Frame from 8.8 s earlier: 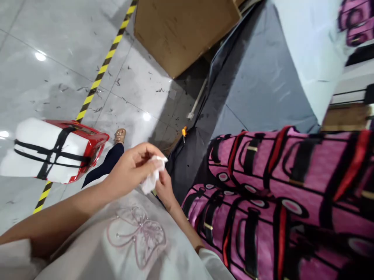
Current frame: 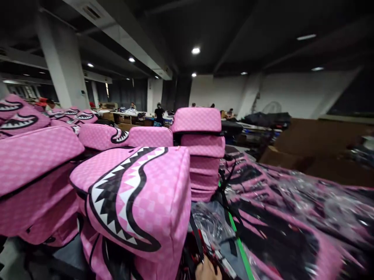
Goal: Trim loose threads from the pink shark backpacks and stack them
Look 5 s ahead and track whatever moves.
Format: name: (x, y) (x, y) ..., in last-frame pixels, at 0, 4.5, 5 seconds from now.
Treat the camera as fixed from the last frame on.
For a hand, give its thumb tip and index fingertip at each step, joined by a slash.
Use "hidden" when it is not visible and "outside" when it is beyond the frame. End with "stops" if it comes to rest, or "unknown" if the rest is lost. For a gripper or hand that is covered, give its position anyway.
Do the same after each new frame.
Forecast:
stack of pink shark backpacks: (137, 214) hidden (213, 241)

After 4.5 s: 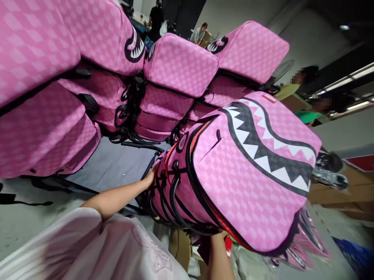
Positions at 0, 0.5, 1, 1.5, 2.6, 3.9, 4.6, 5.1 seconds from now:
stack of pink shark backpacks: hidden (236, 186) (232, 175) (229, 166) (224, 167) stops
bundle of dark red hang tags: hidden hidden hidden hidden (118, 168) (131, 160) (133, 164) (134, 160)

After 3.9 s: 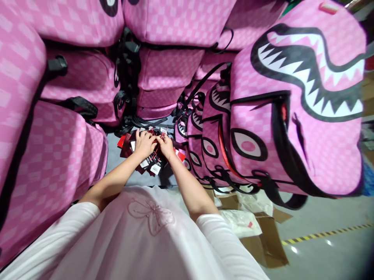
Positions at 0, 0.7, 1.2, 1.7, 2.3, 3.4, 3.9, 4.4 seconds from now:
bundle of dark red hang tags: (150, 152) (153, 154) (152, 150) (154, 147) (165, 153) stops
dark red hang tag with white label: hidden hidden hidden (143, 151) (180, 179) (183, 188) (186, 189) hidden
left hand: (155, 144)/(157, 139) (158, 143)/(161, 144) (145, 141)/(145, 142) (150, 141)/(151, 140) (177, 178)/(176, 181) (188, 181)/(190, 183) (189, 184)/(190, 179) (191, 185)/(192, 186)
right hand: (157, 137)/(157, 138) (160, 138)/(160, 140) (160, 135)/(160, 137) (163, 136)/(168, 129) (185, 185)/(180, 188) (194, 183)/(192, 183) (196, 191)/(198, 193) (195, 184)/(196, 186)

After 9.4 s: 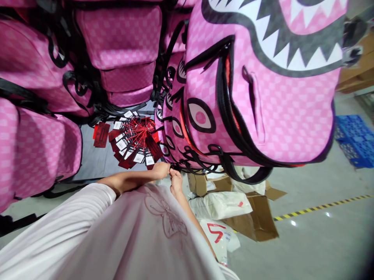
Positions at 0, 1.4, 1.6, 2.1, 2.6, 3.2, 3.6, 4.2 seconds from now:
dark red hang tag with white label: hidden hidden (119, 147) (162, 170) (165, 173) (166, 173) (164, 167) (166, 173)
left hand: (168, 172)/(168, 173) (133, 135)/(133, 134) (125, 137)/(125, 139) (154, 147)/(155, 149) (166, 153)/(165, 155) (170, 165)/(175, 160) (171, 159)/(171, 157) (177, 164)/(179, 165)
right hand: (171, 170)/(171, 172) (138, 129)/(137, 125) (141, 127)/(144, 123) (182, 167)/(183, 161) (182, 165)/(180, 162) (186, 170)/(184, 172) (180, 170)/(181, 172) (182, 166)/(181, 168)

